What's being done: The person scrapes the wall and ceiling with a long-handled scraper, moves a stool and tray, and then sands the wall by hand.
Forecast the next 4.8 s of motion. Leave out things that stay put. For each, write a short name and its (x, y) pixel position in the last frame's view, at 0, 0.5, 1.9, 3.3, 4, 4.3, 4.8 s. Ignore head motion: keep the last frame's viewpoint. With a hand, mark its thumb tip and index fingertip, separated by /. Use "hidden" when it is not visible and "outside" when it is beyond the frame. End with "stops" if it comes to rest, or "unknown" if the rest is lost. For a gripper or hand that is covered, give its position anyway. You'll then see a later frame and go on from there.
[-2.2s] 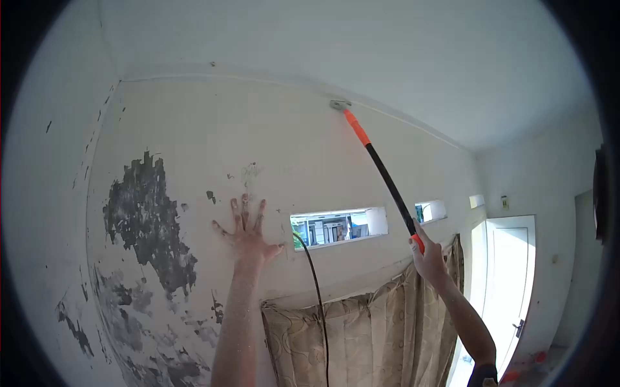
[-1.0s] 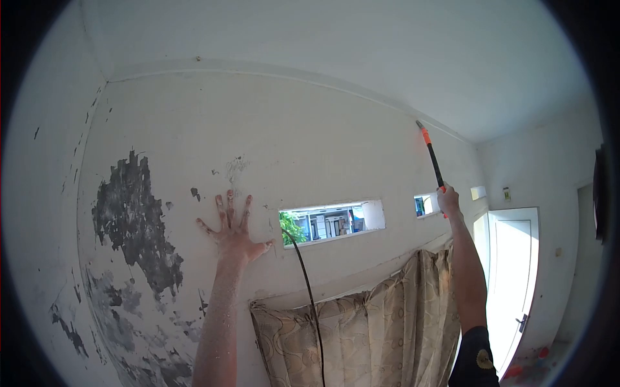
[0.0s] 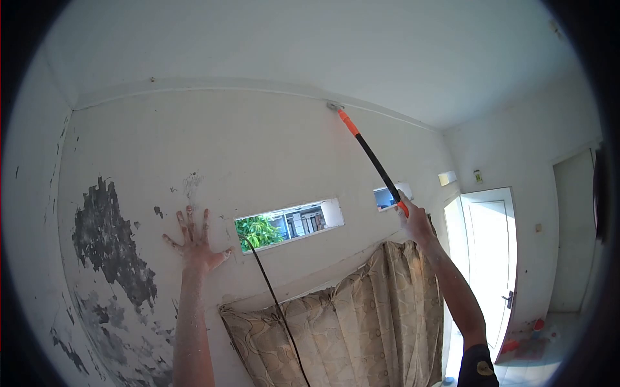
orange and black long-handled scraper: (371, 155) (401, 162) (381, 134) (366, 168) (388, 153) stops
right hand: (400, 208)/(402, 190) (420, 203)/(422, 194) (390, 145)/(383, 147) (382, 223)/(389, 216) (417, 199)/(421, 188) (418, 197)/(422, 187) (422, 200)/(427, 191)

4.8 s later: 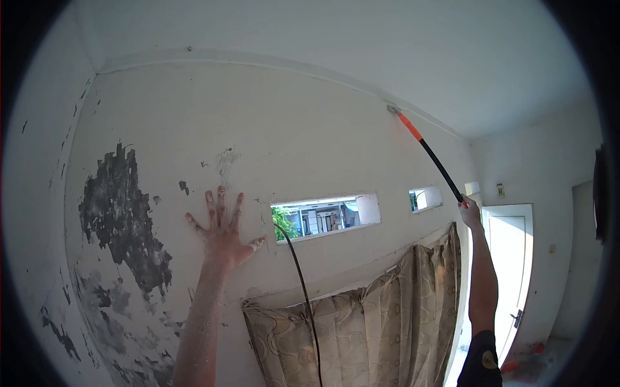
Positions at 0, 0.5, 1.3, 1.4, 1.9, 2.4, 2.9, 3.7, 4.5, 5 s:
orange and black long-handled scraper: (432, 155) (398, 154) (371, 304) (372, 317) (412, 319) (435, 223) (438, 155) (439, 163) (432, 150) (429, 154)
right hand: (459, 205)/(463, 196) (434, 224)/(437, 209) outside/(408, 380) outside outside/(440, 381) (446, 278)/(449, 261) (446, 179)/(443, 172) (453, 190)/(451, 181) (440, 173)/(437, 174) (434, 175)/(432, 178)

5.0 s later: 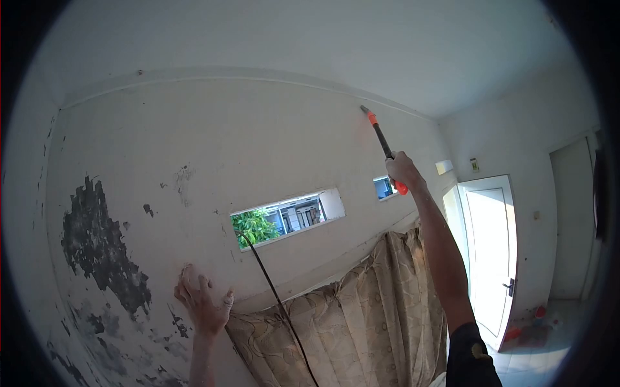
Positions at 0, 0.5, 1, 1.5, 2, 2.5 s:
orange and black long-handled scraper: (383, 142) (378, 152) (384, 148) (383, 136) (381, 186) (287, 301)
right hand: (391, 162)/(390, 166) (384, 179)/(386, 173) (396, 172)/(394, 167) (395, 160)/(391, 161) (402, 234)/(401, 212) outside/(352, 363)

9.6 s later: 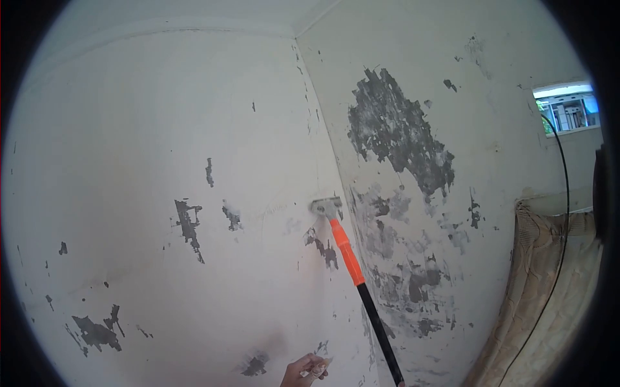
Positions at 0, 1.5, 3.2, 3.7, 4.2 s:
orange and black long-handled scraper: hidden (365, 295) hidden (412, 313) hidden

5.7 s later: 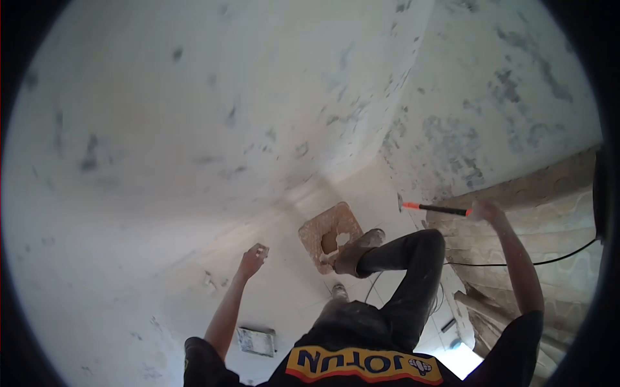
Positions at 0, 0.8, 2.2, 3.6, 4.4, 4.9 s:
orange and black long-handled scraper: (442, 209) (400, 240) (387, 217) (314, 298) (263, 368) (207, 351)
left hand: (268, 257)/(265, 255) (294, 354)/(295, 354) (371, 348)/(375, 347) (356, 367)/(360, 364) (365, 371)/(370, 365) (266, 357)/(273, 356)
right hand: (470, 222)/(476, 220) (433, 243)/(439, 235) (430, 188)/(432, 176) (323, 281)/(319, 275) (247, 353)/(242, 345) (197, 327)/(198, 320)

